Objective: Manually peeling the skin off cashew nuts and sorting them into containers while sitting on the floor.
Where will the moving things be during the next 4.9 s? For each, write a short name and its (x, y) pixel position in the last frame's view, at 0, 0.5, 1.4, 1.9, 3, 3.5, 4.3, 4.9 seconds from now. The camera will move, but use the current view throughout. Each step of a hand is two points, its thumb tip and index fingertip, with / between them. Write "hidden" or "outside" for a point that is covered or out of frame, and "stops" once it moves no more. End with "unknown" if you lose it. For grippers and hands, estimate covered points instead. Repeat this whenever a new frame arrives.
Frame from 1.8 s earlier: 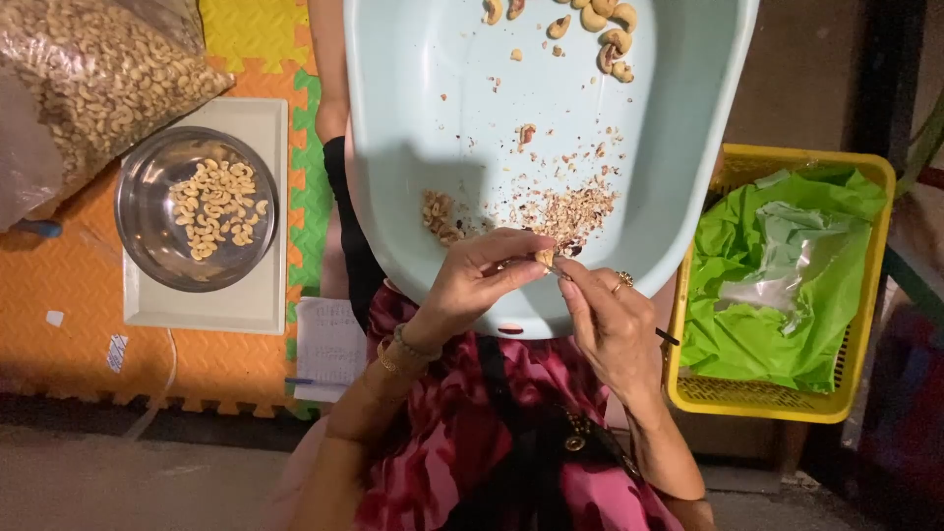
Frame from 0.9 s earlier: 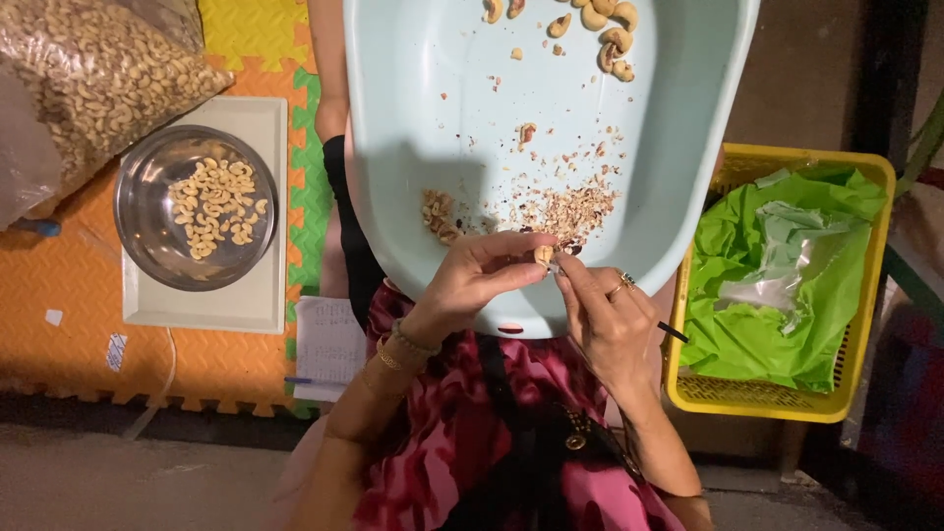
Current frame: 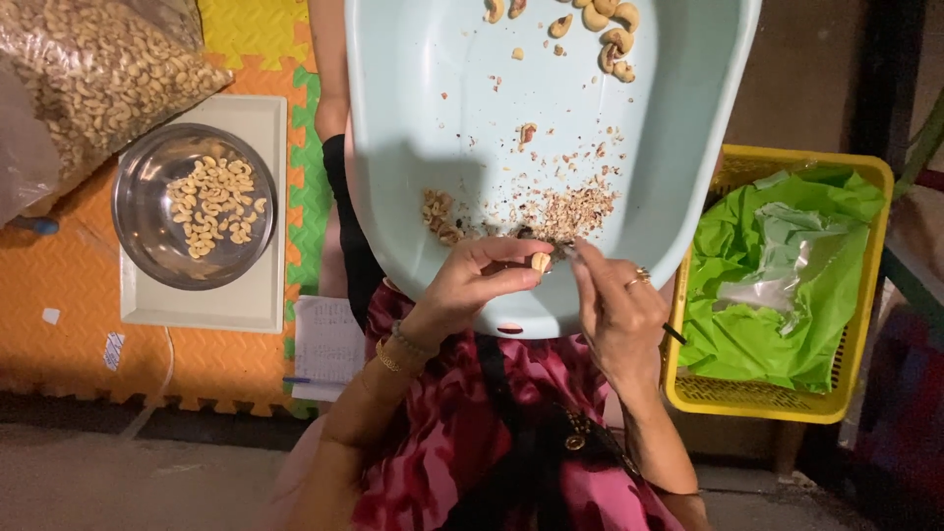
small black-handled knife: (624, 294) (617, 303) (615, 282) (591, 278) (659, 301) (653, 302) (606, 269) (635, 273)
left hand: (535, 282)/(541, 243) (536, 276)/(537, 249) (536, 273)/(532, 251) (539, 262)/(540, 255) (430, 242)/(430, 229) (502, 239)/(498, 246) (503, 207)/(506, 198) (463, 228)/(476, 209)
right hand: (582, 265)/(577, 250) (561, 275)/(560, 259) (594, 263)/(585, 245) (563, 271)/(561, 261) (676, 261)/(657, 253) (653, 269)/(639, 261) (572, 255)/(574, 231) (601, 262)/(600, 242)

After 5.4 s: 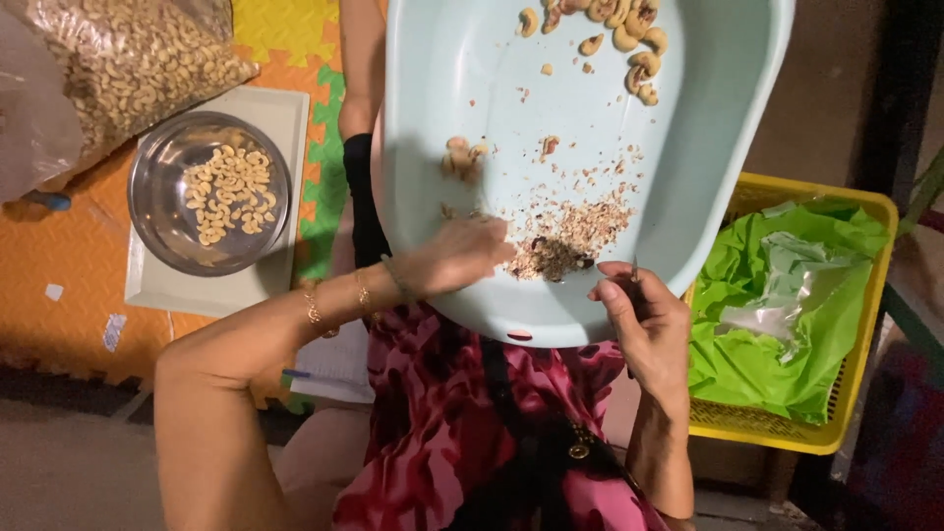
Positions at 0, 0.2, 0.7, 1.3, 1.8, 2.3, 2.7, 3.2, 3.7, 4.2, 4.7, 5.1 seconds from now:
small black-handled knife: (636, 295) (637, 292) (643, 292) (645, 296) (642, 299) (646, 300) (649, 298) (616, 257) (618, 268) (623, 278) (643, 299) (646, 301)
cashew nut: hidden hidden hidden hidden hidden hidden (495, 115) (557, 192) (581, 234) (587, 237) (584, 236) (578, 241)
bunch of unpeeled cashews: (621, 27) (621, 27) (608, 7) (493, 60) (458, 102) (465, 108) stops
left hand: (495, 263)/(492, 258) (475, 208)/(470, 216) (663, 106)/(680, 72) (517, 66)/(520, 63) (496, 48)/(488, 56) (471, 112)/(474, 121) (485, 125)/(497, 102) (543, 197)/(567, 181) (573, 254)/(593, 223) (573, 258)/(590, 222) (567, 261)/(579, 227) (565, 269)/(577, 233)
right hand: (603, 283)/(600, 267) (605, 283)/(602, 266) (607, 288)/(609, 264) (612, 293)/(612, 268) (610, 296)/(611, 272) (615, 291)/(610, 274) (616, 287)/(610, 271) (615, 260)/(593, 227) (605, 259)/(592, 235) (604, 273)/(591, 251) (600, 269)/(592, 250) (604, 260)/(600, 241)

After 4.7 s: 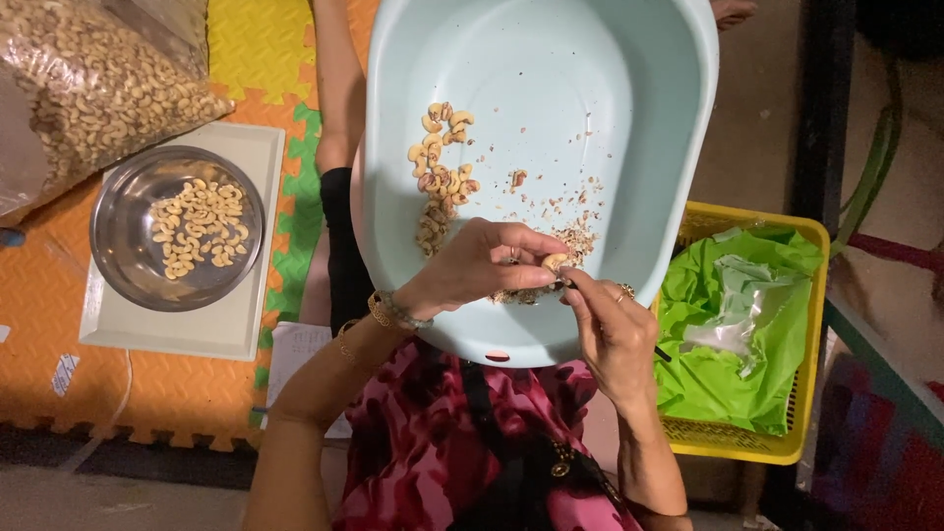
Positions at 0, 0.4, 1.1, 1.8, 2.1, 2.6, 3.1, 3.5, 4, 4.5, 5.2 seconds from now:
small black-handled knife: (612, 317) (615, 319) (596, 307) (612, 320) (613, 317) (598, 311) (594, 313) (593, 314) (605, 321) (594, 315) (605, 323)
right hand: (572, 291)/(564, 273) (575, 282)/(571, 265) (577, 303)/(563, 284) (574, 295)/(567, 275) (570, 288)/(568, 273) (579, 300)/(570, 282) (572, 304)/(558, 290) (572, 304)/(559, 291) (571, 299)/(561, 283) (571, 305)/(556, 290) (570, 301)/(563, 283)

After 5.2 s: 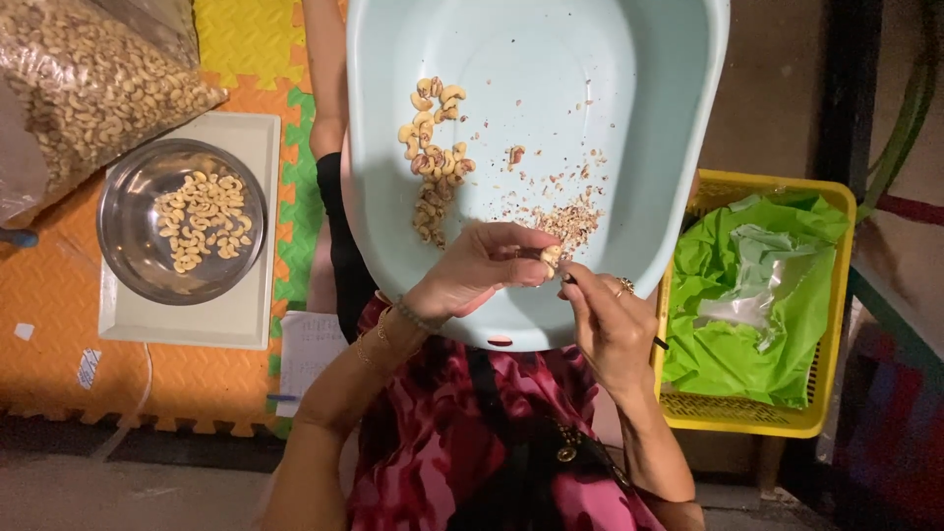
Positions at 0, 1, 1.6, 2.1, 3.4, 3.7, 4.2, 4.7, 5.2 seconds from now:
cashew nut: (550, 258) (560, 262) (565, 269) (559, 266) (530, 253) hidden hidden hidden hidden
left hand: (537, 272)/(547, 238) (550, 272)/(563, 239) (555, 280)/(568, 259) (543, 277)/(562, 249) (522, 276)/(529, 239) (306, 208)/(278, 179) (309, 188)/(311, 173) (437, 159)/(443, 162) (445, 138)/(441, 156)
right hand: (574, 284)/(565, 266) (582, 277)/(579, 257) (584, 269)/(580, 252) (574, 259)/(572, 243) (590, 264)/(593, 250) (587, 259)/(585, 247) (576, 258)/(577, 248) stops

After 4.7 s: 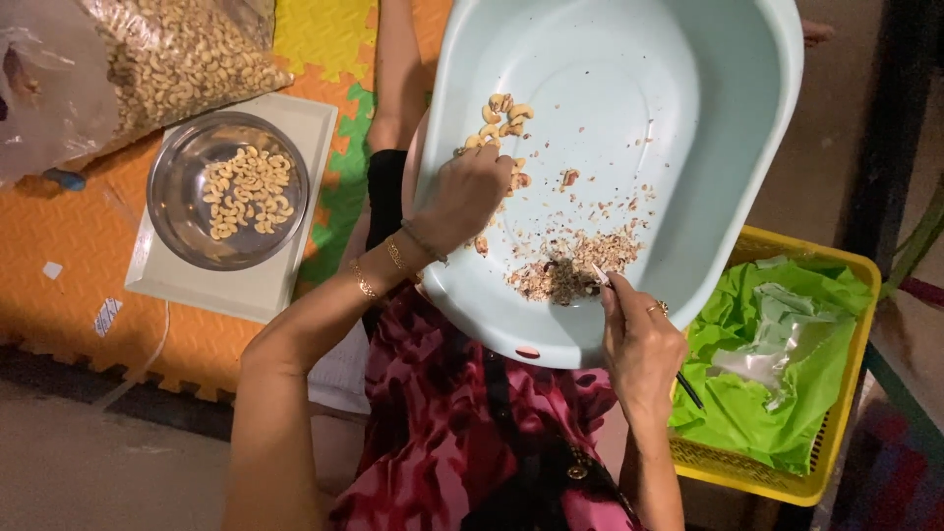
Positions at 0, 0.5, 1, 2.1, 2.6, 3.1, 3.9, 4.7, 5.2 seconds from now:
small black-handled knife: (647, 336) (649, 335) (632, 287) (629, 299) (618, 313) (611, 320) (609, 328) (623, 340) (641, 338)
cashew nut: hidden hidden (569, 234) (586, 267) (588, 274) (583, 285) (577, 275) (581, 270) (574, 283)
left hand: (489, 174)/(495, 177) (503, 156)/(498, 172) (559, 241)/(564, 230) (571, 280)/(575, 252) (571, 289)/(578, 255) (575, 309)/(590, 269) (564, 298)/(573, 261) (564, 294)/(568, 255) (560, 303)/(564, 270)
right hand: (609, 290)/(610, 279) (609, 290)/(608, 278) (599, 283)/(620, 252) (621, 291)/(605, 272) (607, 303)/(594, 278) (598, 307)/(581, 286) (591, 311)/(579, 291) (592, 307)/(584, 285) (604, 294)/(601, 276)

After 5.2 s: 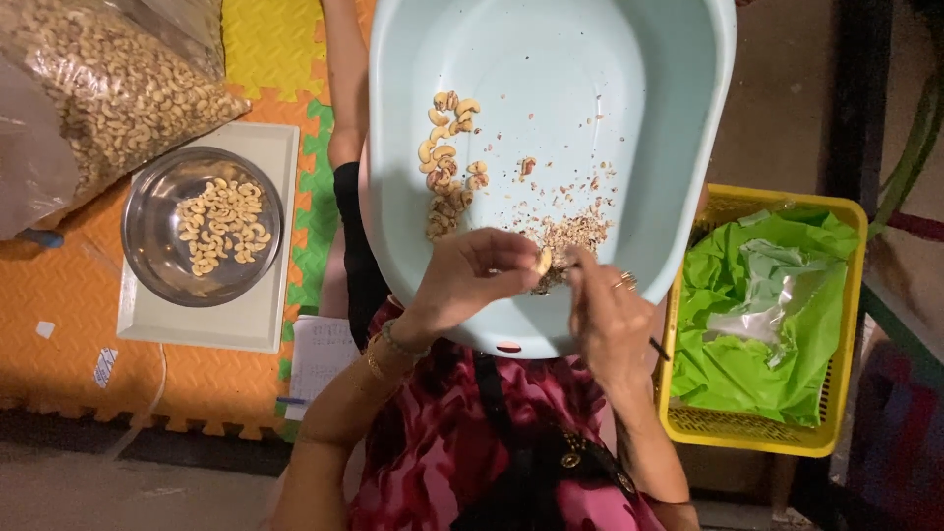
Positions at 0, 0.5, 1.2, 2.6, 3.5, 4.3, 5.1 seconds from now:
small black-handled knife: (617, 307) (598, 311) (614, 292) (592, 295) (592, 304) (605, 320) (598, 308)
cashew nut: (543, 261) (541, 257) (546, 266) (556, 280) (551, 279) (550, 268) (545, 279)
left hand: (531, 283)/(532, 250) (533, 278)/(528, 245) (531, 285)/(531, 253) (542, 297)/(553, 273) (534, 284)/(543, 269) stops
right hand: (575, 268)/(569, 251) (564, 285)/(555, 266) (595, 270)/(580, 258) (575, 272)/(574, 281) (575, 284)/(562, 281) (565, 296)/(560, 289) (569, 288)/(560, 285)

